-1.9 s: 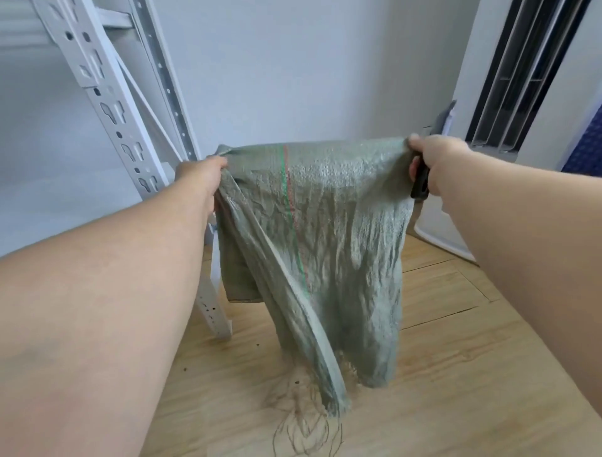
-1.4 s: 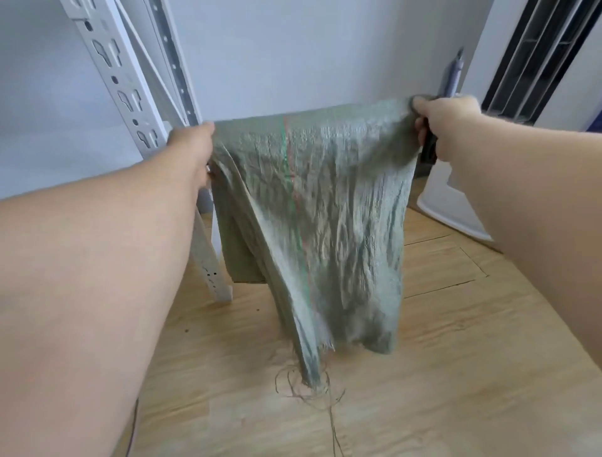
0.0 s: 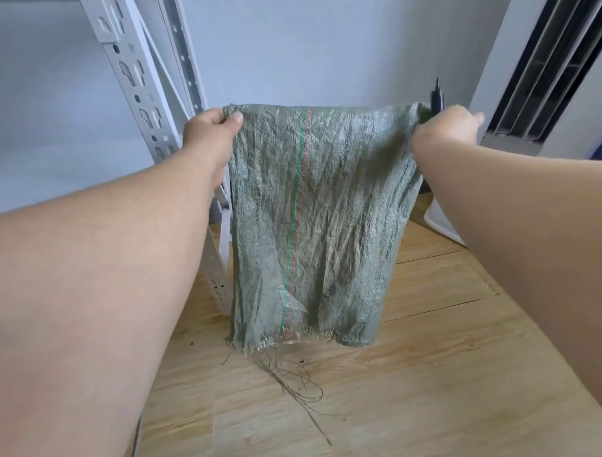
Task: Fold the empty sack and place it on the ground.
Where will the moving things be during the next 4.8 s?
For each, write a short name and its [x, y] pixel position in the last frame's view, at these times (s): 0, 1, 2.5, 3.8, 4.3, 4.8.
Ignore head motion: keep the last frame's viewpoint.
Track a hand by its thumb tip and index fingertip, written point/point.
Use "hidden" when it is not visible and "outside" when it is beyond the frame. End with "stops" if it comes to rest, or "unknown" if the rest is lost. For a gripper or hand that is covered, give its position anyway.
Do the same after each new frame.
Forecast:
green woven sack: [315, 221] [285, 262] [309, 357] [343, 351] [352, 369] [359, 389]
black utility knife: [436, 106] [315, 148] [315, 332] [328, 382] [385, 303] [368, 370]
left hand: [242, 114]/[226, 111] [263, 210]/[246, 169] [249, 372]/[220, 368] [286, 380]/[297, 342] [334, 397]/[342, 368] [345, 416]/[333, 387]
right hand: [425, 127]/[420, 134] [302, 174]/[306, 160] [307, 344]/[309, 339] [316, 367]/[313, 367] [379, 303]/[387, 295] [374, 381]/[362, 360]

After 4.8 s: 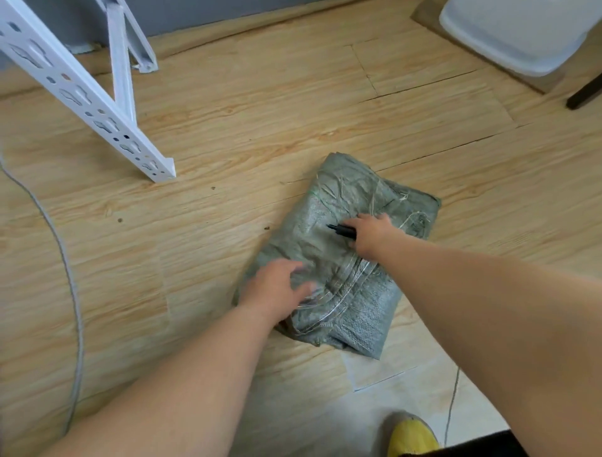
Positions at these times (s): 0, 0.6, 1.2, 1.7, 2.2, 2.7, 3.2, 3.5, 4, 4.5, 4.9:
green woven sack: [337, 254] [324, 254] [278, 241] [266, 226] [305, 260] [266, 244] [265, 258] [220, 265] [228, 280] [231, 306] [242, 286]
black utility knife: [348, 232] [325, 243] [307, 259] [307, 259] [316, 241] [304, 223] [299, 226] [282, 230] [289, 253] [278, 257] [275, 244]
left hand: [318, 287]/[304, 256] [286, 303]/[260, 258] [265, 278]/[240, 245] [237, 267]/[250, 209] [311, 307]/[305, 275] [280, 321]/[275, 284] [262, 334]/[265, 313] [232, 311]/[227, 268] [194, 358]/[209, 329] [220, 332]/[219, 322] [250, 349]/[247, 305]
right hand: [355, 243]/[341, 221] [347, 258]/[335, 234] [279, 247]/[286, 235] [288, 248]/[290, 240] [319, 252]/[311, 235] [304, 231]/[301, 211] [309, 227]/[288, 197] [293, 230]/[278, 209] [300, 264]/[278, 241] [302, 270]/[282, 246] [284, 255]/[279, 238]

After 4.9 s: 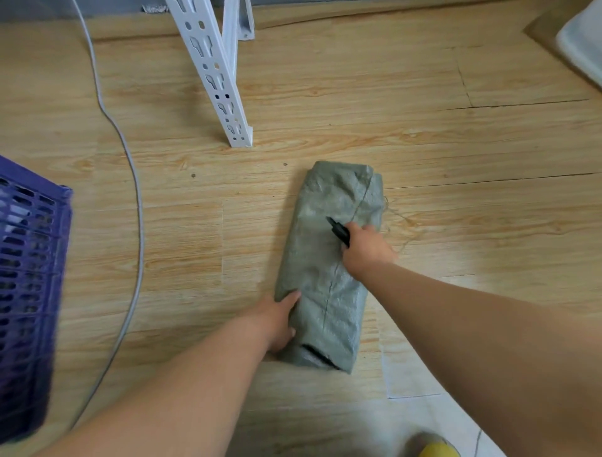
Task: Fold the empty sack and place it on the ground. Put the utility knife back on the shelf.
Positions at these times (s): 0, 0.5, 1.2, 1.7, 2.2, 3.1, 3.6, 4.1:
green woven sack: [329, 264] [336, 186] [268, 112] outside stops
black utility knife: [341, 233] [349, 243] [310, 188] [297, 167] outside hidden hidden hidden
left hand: [299, 328]/[301, 285] [307, 304]/[310, 264] [284, 221]/[282, 189] [271, 171]/[261, 156] outside unknown
right hand: [349, 245]/[345, 227] [354, 268]/[356, 248] [293, 181]/[299, 184] [264, 132]/[277, 161] outside unknown

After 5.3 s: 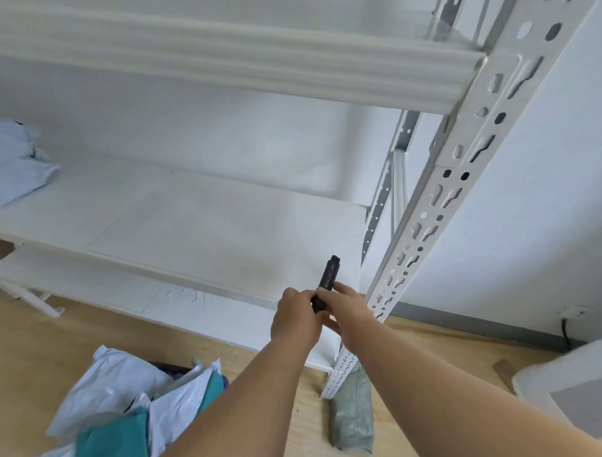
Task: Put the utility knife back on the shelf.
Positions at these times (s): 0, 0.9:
black utility knife: [326, 285] [322, 270]
left hand: [323, 307]/[321, 297] [308, 287]/[324, 281]
right hand: [315, 295]/[323, 287] [312, 278]/[314, 280]

